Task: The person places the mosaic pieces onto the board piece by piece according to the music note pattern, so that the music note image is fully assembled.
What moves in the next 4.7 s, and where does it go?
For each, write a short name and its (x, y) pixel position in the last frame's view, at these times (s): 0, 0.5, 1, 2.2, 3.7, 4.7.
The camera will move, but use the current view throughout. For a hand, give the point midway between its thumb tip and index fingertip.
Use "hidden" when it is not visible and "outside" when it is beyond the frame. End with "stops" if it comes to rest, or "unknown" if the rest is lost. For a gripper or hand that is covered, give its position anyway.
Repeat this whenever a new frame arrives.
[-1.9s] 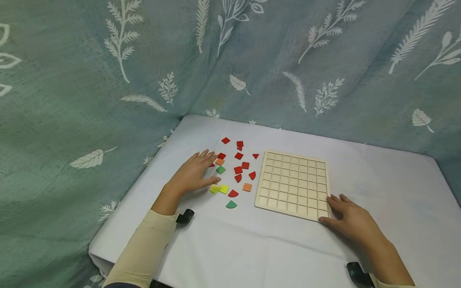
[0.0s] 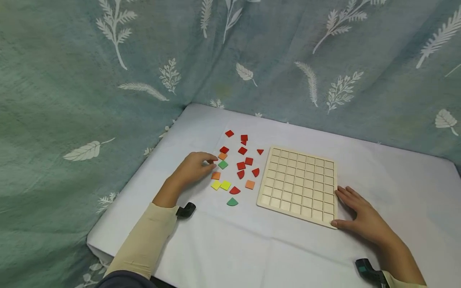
red quarter-circle tile: (235, 190) (235, 190) (235, 190) (235, 190) (247, 180) (265, 182)
left hand: (208, 165) (222, 193) (223, 186) (230, 183) (240, 181) (257, 179)

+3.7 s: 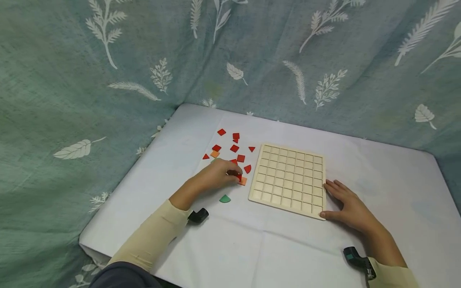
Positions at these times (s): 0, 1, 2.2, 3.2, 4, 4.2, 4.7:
red quarter-circle tile: (239, 177) (257, 178) (270, 177) stops
left hand: (232, 178) (249, 175) (261, 176) (262, 177) (261, 178) (260, 179) (246, 172)

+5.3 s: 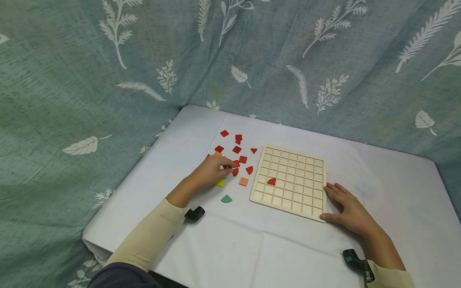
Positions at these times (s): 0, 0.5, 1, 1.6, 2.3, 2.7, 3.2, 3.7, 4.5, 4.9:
orange square tile: (212, 173) (212, 173) (212, 173) (212, 173) (220, 170) (232, 172) (244, 179) (259, 188) (270, 191) (271, 191)
left hand: (226, 170) (209, 164) (203, 169) (204, 173) (213, 170) (225, 173) (236, 179) (252, 188) (263, 191) (263, 191)

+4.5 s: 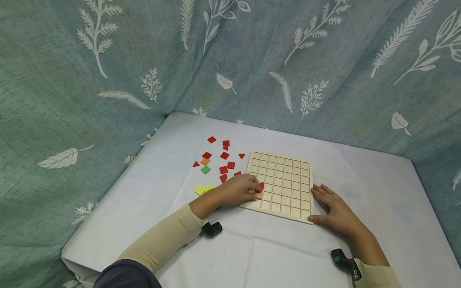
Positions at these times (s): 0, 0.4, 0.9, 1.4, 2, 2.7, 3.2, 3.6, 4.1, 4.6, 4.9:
green quarter-circle tile: (215, 205) (215, 205) (215, 205) (215, 205) (215, 205) (216, 204) (216, 201) (221, 201) (224, 200) (247, 200) (255, 202)
left hand: (251, 196) (251, 195) (252, 195) (252, 195) (228, 193) (209, 205) (210, 202) (213, 205) (217, 202) (239, 202) (247, 204)

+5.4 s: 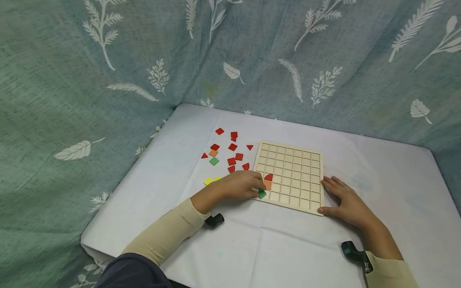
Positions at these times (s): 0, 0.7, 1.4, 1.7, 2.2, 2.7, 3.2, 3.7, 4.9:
left hand: (252, 194) (257, 194) (257, 195) (248, 191) (229, 181) (219, 168) (211, 161) (205, 156) (208, 152)

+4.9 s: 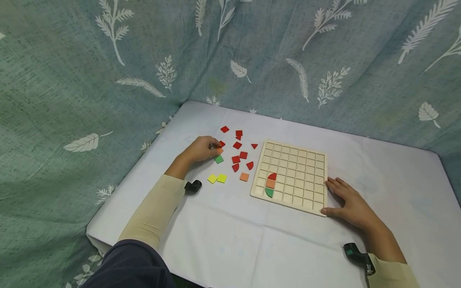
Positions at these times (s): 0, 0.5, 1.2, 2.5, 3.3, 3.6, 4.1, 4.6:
left hand: (213, 150) (213, 152) (212, 153) (213, 154) (215, 154) (216, 154) (219, 162) (218, 177)

